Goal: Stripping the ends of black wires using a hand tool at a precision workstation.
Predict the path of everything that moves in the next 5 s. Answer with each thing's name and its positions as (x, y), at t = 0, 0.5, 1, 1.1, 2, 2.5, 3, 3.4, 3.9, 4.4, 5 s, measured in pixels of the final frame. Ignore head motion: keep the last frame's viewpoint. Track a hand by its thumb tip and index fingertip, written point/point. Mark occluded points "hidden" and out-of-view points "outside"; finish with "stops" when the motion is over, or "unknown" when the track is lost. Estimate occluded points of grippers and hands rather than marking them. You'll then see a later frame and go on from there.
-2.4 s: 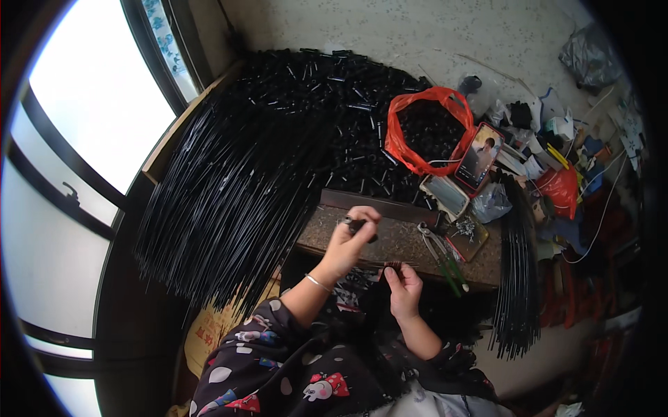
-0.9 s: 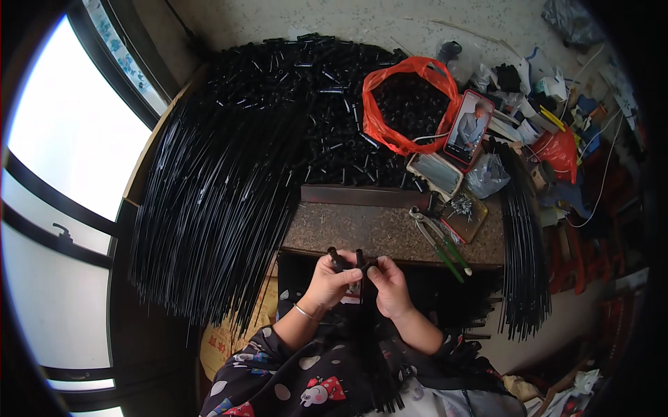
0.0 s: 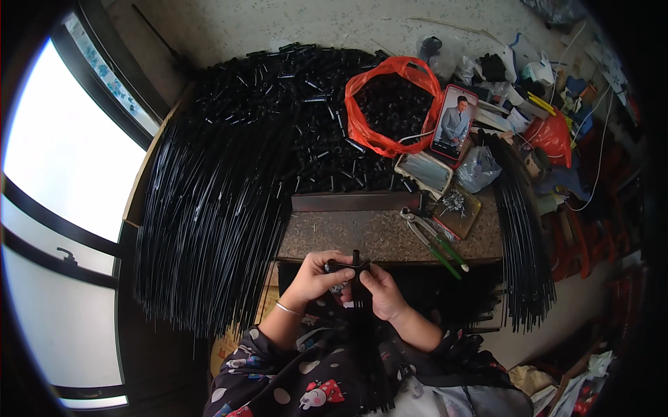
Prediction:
bundle of black umbrella ribs: (365, 323) (365, 328) (365, 333) (366, 328) (368, 329) (367, 325) (369, 325) (373, 325) (376, 343) (366, 322) (346, 295)
black plastic tube runner: (336, 267) (328, 264) (326, 272) (311, 238) (353, 245) (348, 249) (353, 252) (373, 255) (376, 310) (369, 287) (361, 262)
left hand: (351, 272)/(352, 263) (345, 283)/(347, 275) (343, 284)/(351, 270) (333, 252)/(353, 233) (361, 264)/(358, 251) (358, 259)/(350, 257) (359, 260)/(352, 259) (370, 286)/(365, 260) (359, 320)/(361, 309) (355, 291)/(362, 261) (362, 289)/(353, 272)
right hand: (365, 273)/(353, 271) (361, 280)/(349, 278) (357, 289)/(349, 287) (359, 285)/(354, 283) (363, 279)/(360, 280) (361, 280)/(360, 280) (364, 282)/(359, 279) (375, 280)/(370, 273) (376, 318)/(364, 309) (370, 301)/(367, 291) (361, 291)/(358, 277)

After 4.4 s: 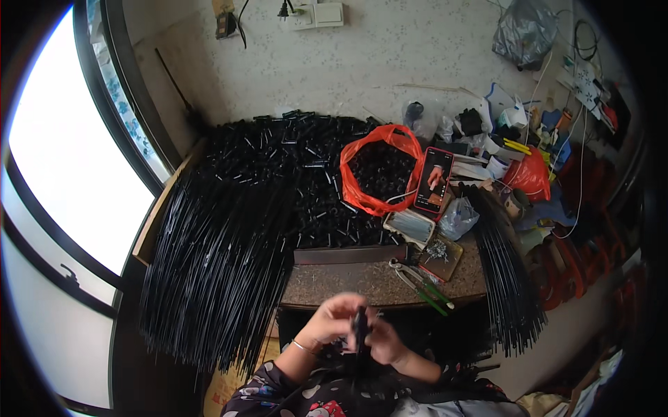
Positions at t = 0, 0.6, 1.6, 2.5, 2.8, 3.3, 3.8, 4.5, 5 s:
green-handled pincers: (417, 285) (417, 285) (417, 285) (417, 285) (415, 283) (386, 314) (372, 334) (367, 327) (365, 320)
bundle of black umbrella ribs: (360, 352) (342, 329) (342, 325) (340, 316) (348, 306) (298, 291) (300, 305) (304, 291) (294, 287)
black plastic tube runner: (361, 322) (354, 301) (339, 298) (342, 300) (359, 293) (303, 268) (309, 285) (317, 273) (309, 267)
left hand: (349, 323)/(354, 300) (355, 323)/(347, 308) (354, 324)/(350, 304) (360, 312)/(352, 301) (370, 313)/(365, 288) (342, 325)/(303, 244) (337, 342)/(309, 259) (345, 333)/(321, 268) (335, 336)/(313, 268)
right hand: (363, 335)/(360, 327) (354, 327)/(352, 315) (345, 318)/(353, 307) (377, 324)/(378, 315) (424, 317)/(421, 299) (411, 341)/(418, 334) (408, 351)/(400, 357) (376, 358)/(370, 337) (378, 345)/(374, 321)

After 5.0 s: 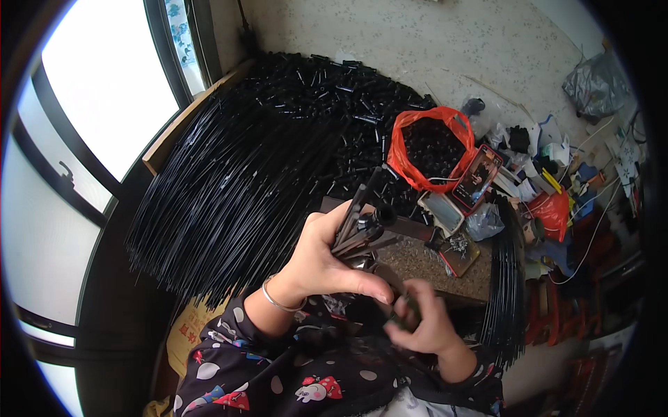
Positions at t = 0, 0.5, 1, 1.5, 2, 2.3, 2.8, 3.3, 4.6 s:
green-handled pincers: (391, 293) (387, 305) (385, 296) (384, 300) (406, 282) (476, 222) (424, 218) (414, 269) (392, 288)
bundle of black umbrella ribs: (352, 238) (343, 237) (335, 256) (340, 265) (346, 249) (352, 272) (326, 268) (327, 244) (310, 252)
black plastic tube runner: (377, 220) (364, 218) (346, 232) (349, 243) (357, 228) (363, 261) (337, 262) (331, 225) (320, 235)
left hand: (385, 306)/(376, 222) (387, 279)/(376, 237) (389, 277)/(378, 235) (392, 270)/(373, 239) (384, 271)/(371, 242) (389, 292)/(380, 272) (377, 285)/(358, 265) (350, 260)/(348, 243) (336, 266)/(337, 243)
right hand: (396, 323)/(403, 297) (392, 335)/(377, 299) (374, 317)/(382, 305) (373, 324)/(381, 312) (390, 316)/(392, 308) (406, 279)/(413, 262) (409, 262)/(427, 247) (440, 296)/(441, 287) (421, 324)/(424, 303)

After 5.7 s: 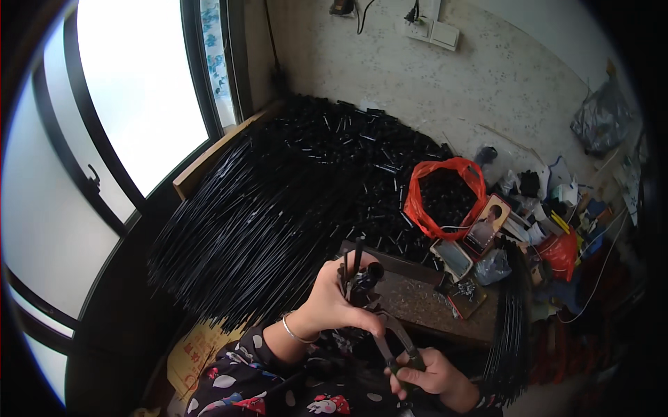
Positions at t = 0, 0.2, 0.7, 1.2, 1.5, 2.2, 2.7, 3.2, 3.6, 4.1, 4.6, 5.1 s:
green-handled pincers: (395, 344) (391, 333) (391, 326) (402, 340) (404, 336) (447, 268) (493, 276) (487, 293) (476, 350) (404, 330) (411, 339) (411, 332)
bundle of black umbrella ribs: (353, 286) (357, 285) (360, 285) (378, 290) (395, 290) (377, 285) (420, 303) (407, 316) (406, 313) (359, 271) (382, 294) (366, 290)
black plastic tube runner: (368, 276) (375, 273) (378, 278) (393, 279) (400, 286) (385, 284) (433, 295) (419, 308) (415, 305) (360, 261) (395, 286) (377, 286)
left hand: (378, 331)/(370, 272) (389, 328)/(376, 269) (388, 332)/(380, 271) (416, 320)/(403, 283) (425, 309)/(412, 288) (414, 306)/(405, 282) (445, 325)/(442, 285) (439, 337)/(430, 288) (431, 335)/(426, 286) (401, 317)/(396, 259) (411, 312)/(398, 296) (412, 315)/(398, 291)
right hand: (405, 363)/(407, 348) (393, 358)/(399, 335) (393, 351)/(402, 323) (407, 363)/(391, 342) (388, 371)/(384, 372) (458, 290)/(464, 282) (449, 300)/(457, 296) (430, 322)/(440, 313) (418, 323)/(433, 319) (409, 357)/(401, 350) (416, 365)/(403, 350) (407, 353)/(412, 326)

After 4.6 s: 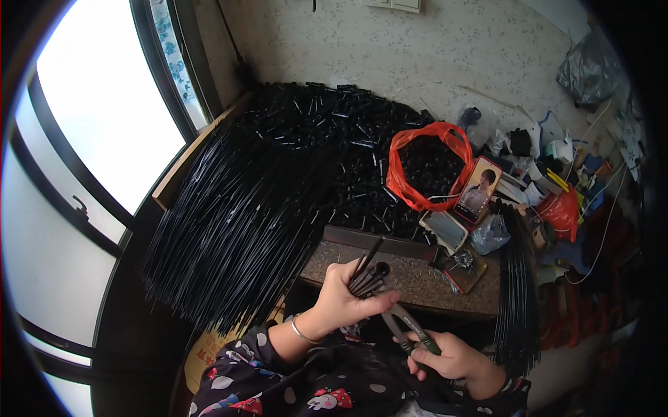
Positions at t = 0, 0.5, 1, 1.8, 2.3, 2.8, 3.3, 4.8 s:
green-handled pincers: (405, 326) (400, 320) (423, 282) (449, 287) stops
bundle of black umbrella ribs: (364, 284) (343, 282) (335, 274) (438, 319) (418, 322) (431, 277) (430, 289) (413, 312)
black plastic tube runner: (378, 273) (354, 276) (342, 265) hidden hidden hidden hidden hidden
left hand: (397, 301)/(383, 284) (396, 306)/(379, 280) (377, 288)/(370, 263) (328, 295)/(347, 299) (394, 308)/(390, 301) (428, 237)/(425, 233) (405, 176)/(406, 167) (405, 294)/(403, 288)
right hand: (412, 354)/(399, 338) (401, 342)/(403, 314) (424, 308)/(432, 295) (564, 324)/(555, 284) (451, 310)/(441, 296) (457, 262)/(460, 259) (455, 272)/(451, 262) (429, 293)/(427, 277)

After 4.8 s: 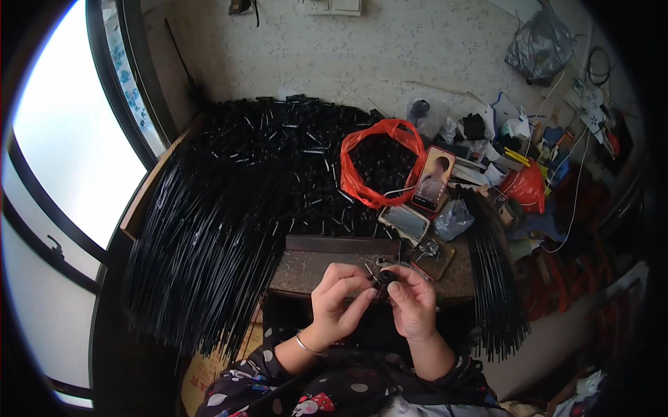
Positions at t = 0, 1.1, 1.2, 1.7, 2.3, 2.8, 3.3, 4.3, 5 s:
green-handled pincers: (402, 268) (402, 268) (402, 268) (402, 268) (402, 268) (386, 285) (362, 314) (351, 304) (357, 317)
bundle of black umbrella ribs: (380, 304) (361, 312) (359, 313) (343, 326) (314, 325) (317, 299) (298, 307) (294, 292) (321, 293)
black plastic notched cap: (385, 279) (361, 286) (360, 286) (344, 304) (318, 311) (319, 283) (311, 281) (295, 277) (318, 281)
left hand: (368, 288)/(365, 282) (365, 293)/(363, 277) (364, 294)/(362, 275) (336, 302)/(354, 302) (330, 322)/(337, 309) (314, 264)/(344, 271) (285, 271)/(321, 272) (343, 306)/(324, 261) (360, 299)/(346, 267)
right hand: (392, 284)/(388, 268) (367, 297)/(375, 296) (364, 297)/(373, 293) (350, 314)/(375, 273) (384, 323)/(387, 307) (393, 330)/(392, 319) (397, 341)/(400, 331) (380, 322)/(383, 299) (374, 347)/(364, 325)

